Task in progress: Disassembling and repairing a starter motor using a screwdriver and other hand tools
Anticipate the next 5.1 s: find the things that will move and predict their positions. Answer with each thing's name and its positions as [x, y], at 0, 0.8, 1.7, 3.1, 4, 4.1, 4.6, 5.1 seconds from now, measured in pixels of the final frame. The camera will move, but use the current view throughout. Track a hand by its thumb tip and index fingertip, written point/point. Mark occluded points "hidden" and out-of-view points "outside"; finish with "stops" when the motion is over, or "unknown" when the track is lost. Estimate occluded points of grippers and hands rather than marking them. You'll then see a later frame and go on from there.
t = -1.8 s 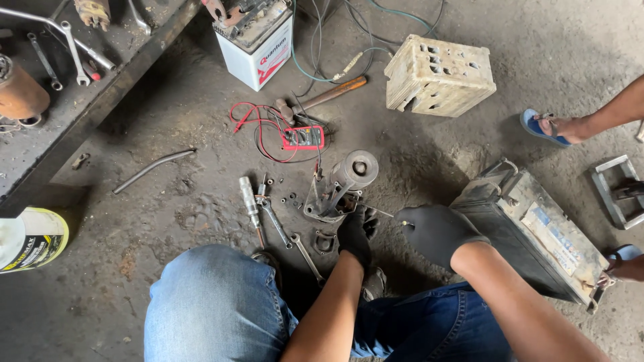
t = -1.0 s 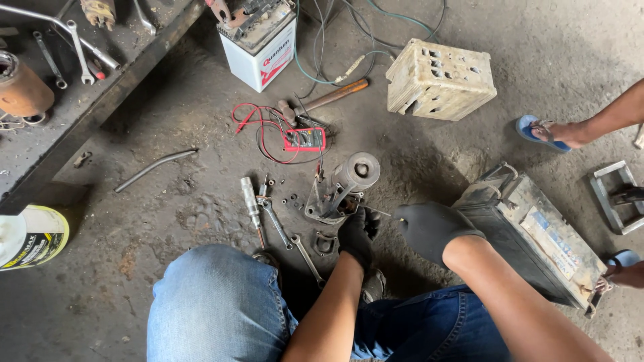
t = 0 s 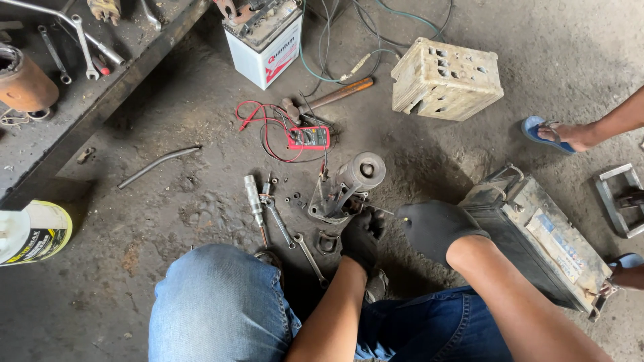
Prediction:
yellow and black handled screwdriver: [401, 217] [401, 220] [404, 225] [390, 240] [382, 243] stops
right hand: [400, 221]/[399, 215] [407, 219]/[402, 221] [411, 228]/[403, 213] [400, 262]/[389, 240] [389, 272]/[383, 243] [388, 269]/[382, 242] stops

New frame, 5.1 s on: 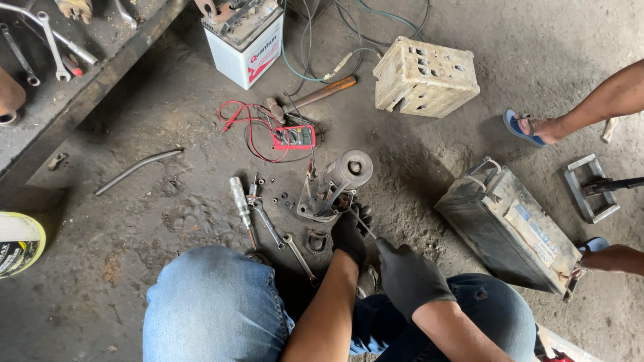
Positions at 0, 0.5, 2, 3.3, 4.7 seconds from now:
yellow and black handled screwdriver: [376, 238] [379, 234] [387, 228] [379, 208] [383, 198]
right hand: [384, 261]/[375, 239] [392, 258]/[379, 234] [390, 229]/[390, 239] [383, 217]/[399, 221] [381, 195]/[380, 195]

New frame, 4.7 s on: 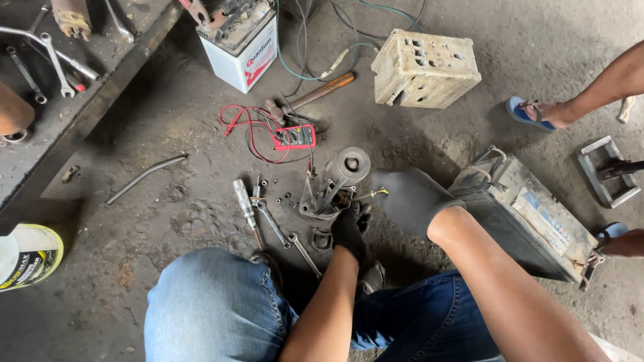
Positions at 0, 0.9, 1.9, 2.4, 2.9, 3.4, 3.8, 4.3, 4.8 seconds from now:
yellow and black handled screwdriver: [378, 193] [391, 196] [380, 189] [386, 181] [390, 181] [391, 180] [396, 177] [391, 178] [390, 180]
right hand: [376, 190]/[375, 190] [390, 190]/[396, 196] [380, 185]/[375, 175] [377, 180]/[380, 173] [380, 178]/[386, 176] [387, 168]/[396, 167] [401, 163]/[412, 163] [385, 173]/[390, 171] [387, 175]/[394, 171]

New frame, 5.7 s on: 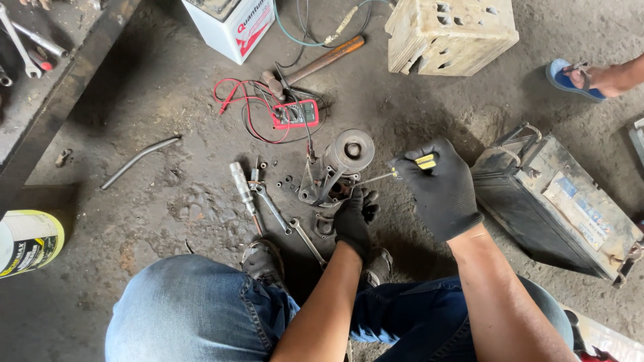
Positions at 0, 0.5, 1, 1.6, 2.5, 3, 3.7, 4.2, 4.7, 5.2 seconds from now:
yellow and black handled screwdriver: [396, 172] [388, 168] [395, 179] [395, 211] [395, 210] [397, 213] [398, 211] [395, 207] [391, 200] [419, 200]
left hand: [360, 187]/[368, 189] [362, 187]/[370, 191] [362, 186]/[372, 191] [363, 185]/[370, 190] [358, 181]/[372, 189] [364, 184]/[371, 191] [365, 182]/[373, 189] [364, 181]/[374, 189] [363, 186]/[368, 192] [371, 201]/[365, 209]
right hand: [399, 156]/[412, 155] [380, 163]/[386, 157] [390, 182]/[401, 174] [409, 221]/[392, 210] [414, 221]/[392, 210] [402, 211]/[399, 216] [405, 212]/[396, 199] [398, 209]/[402, 211] [406, 209]/[394, 197] [425, 207]/[421, 198]

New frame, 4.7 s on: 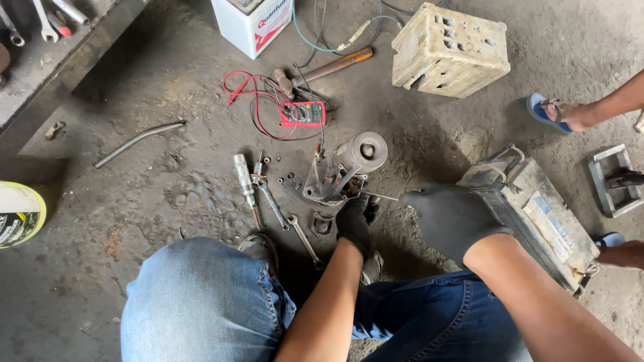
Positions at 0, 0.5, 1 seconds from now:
yellow and black handled screwdriver: [401, 200] [427, 202] [419, 170]
left hand: [367, 188]/[370, 194] [373, 203]/[365, 211] [355, 181]/[359, 179]
right hand: [416, 209]/[404, 197] [433, 208]/[428, 201] [413, 196]/[416, 204]

